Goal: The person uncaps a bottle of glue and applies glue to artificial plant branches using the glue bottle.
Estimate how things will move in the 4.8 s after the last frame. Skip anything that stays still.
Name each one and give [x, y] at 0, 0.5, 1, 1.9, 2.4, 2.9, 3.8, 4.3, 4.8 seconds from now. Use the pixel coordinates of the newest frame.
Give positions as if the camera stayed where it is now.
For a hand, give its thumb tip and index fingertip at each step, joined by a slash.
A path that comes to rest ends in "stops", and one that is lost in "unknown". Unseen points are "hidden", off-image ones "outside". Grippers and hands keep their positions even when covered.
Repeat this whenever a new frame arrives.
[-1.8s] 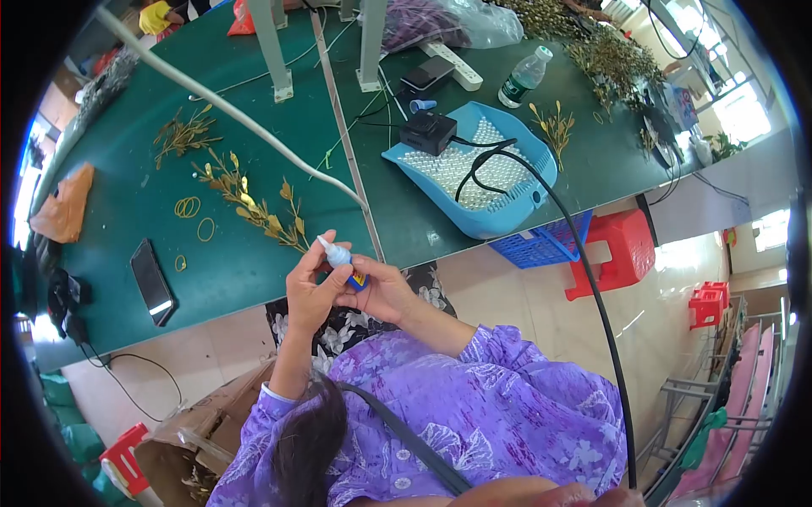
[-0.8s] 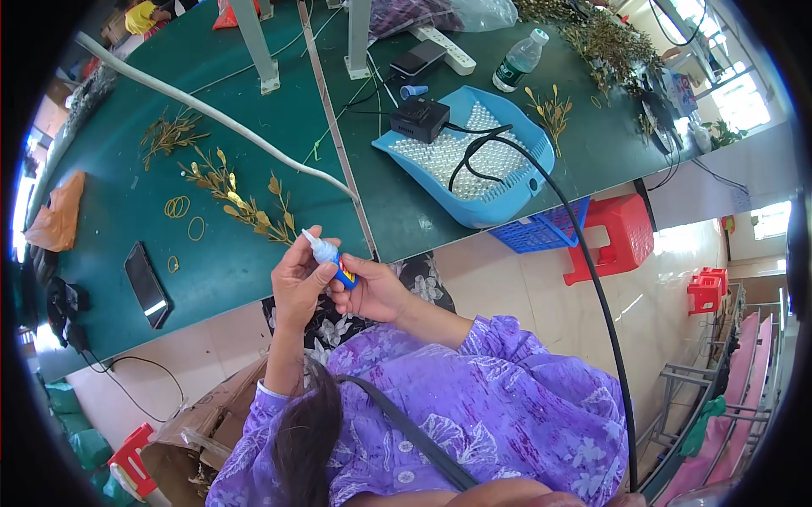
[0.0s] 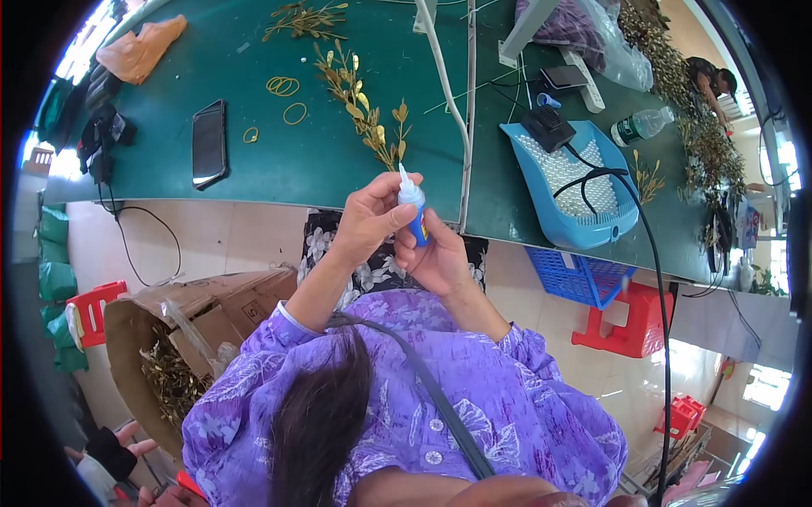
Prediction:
blue glue bottle with white nozzle: [412, 208] [418, 199] [412, 203] [394, 217] [390, 223] [390, 217] [391, 217] [395, 223] [395, 223]
left hand: [412, 208]/[414, 177] [407, 197]/[420, 164] [400, 198]/[410, 159] [392, 201]/[399, 178] [394, 208]/[402, 186] [396, 213]/[399, 184] [394, 213]/[394, 185] [391, 210]/[394, 194] [392, 210]/[390, 186]
right hand: [435, 207]/[415, 223] [443, 202]/[415, 212] [436, 203]/[408, 214] [409, 222]/[391, 211] [401, 224]/[385, 209] [392, 230]/[384, 207] [394, 231]/[387, 211] stops

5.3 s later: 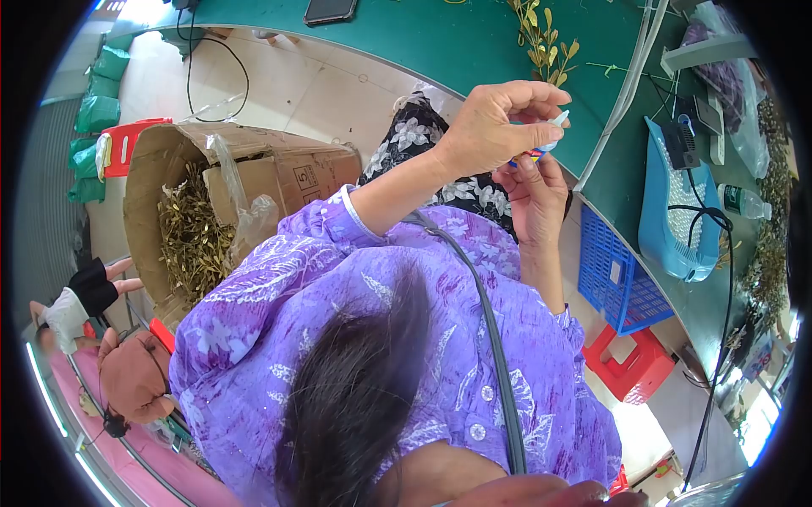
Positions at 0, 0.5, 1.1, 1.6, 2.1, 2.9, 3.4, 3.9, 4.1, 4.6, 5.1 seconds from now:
blue glue bottle with white nozzle: [540, 146] [539, 148] [540, 149] [540, 151] [543, 152] [572, 174] [571, 175] [574, 172] [582, 170] [614, 148] [646, 128]
left hand: [555, 130]/[560, 100] [557, 133]/[564, 107] [557, 135]/[564, 108] [558, 136]/[561, 115] [558, 142]/[558, 122] [550, 107]/[507, 54] [547, 99]/[510, 39] [521, 71]/[521, 58] [514, 72]/[520, 61] [521, 80]/[533, 78] [525, 86]/[534, 106]

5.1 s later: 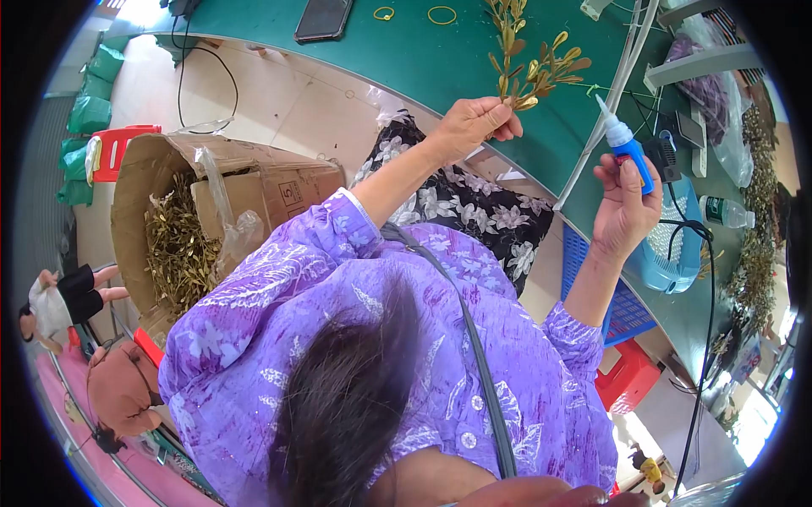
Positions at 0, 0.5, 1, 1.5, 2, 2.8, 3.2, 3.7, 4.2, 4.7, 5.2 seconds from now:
blue glue bottle with white nozzle: [625, 147] [634, 144] [633, 146] [631, 147] [634, 149] [646, 157] [651, 156] [649, 147] stops
gold artificial leafy branch: [537, 76] [537, 79] [538, 83] [538, 85] [540, 87] [543, 96] [544, 94] [548, 95] stops
left hand: [509, 108]/[517, 127] [512, 111]/[518, 132] [512, 114]/[517, 134] [513, 115]/[518, 135] [514, 118]/[517, 135] [513, 121]/[518, 137] stops
right hand: [630, 164]/[635, 154] [642, 158]/[650, 146] [642, 156]/[652, 146] [641, 156]/[651, 145] [643, 159]/[654, 147] [650, 170]/[663, 156] [662, 165]/[665, 151] [662, 150]/[661, 140] [655, 139]/[660, 135] stops

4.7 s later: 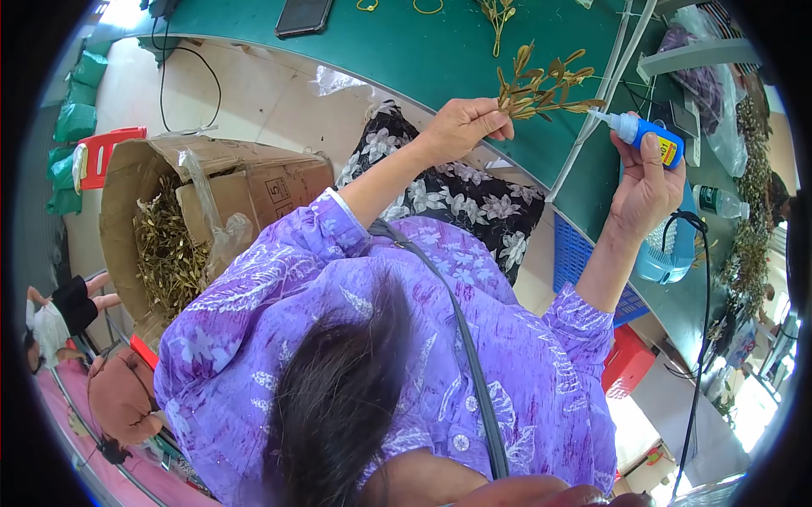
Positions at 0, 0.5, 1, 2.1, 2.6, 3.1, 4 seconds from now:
blue glue bottle with white nozzle: [641, 137] [642, 140] [642, 141] [650, 152] [646, 155] [647, 156] [620, 146]
gold artificial leafy branch: [542, 91] [542, 93] [541, 93] [539, 87] [542, 89] [542, 91] [529, 73]
right hand: [653, 134]/[658, 130] [652, 136]/[659, 133] [651, 136]/[661, 133] [662, 154]/[666, 148] [657, 157]/[666, 151] [655, 152]/[668, 150] [635, 152]/[631, 143]

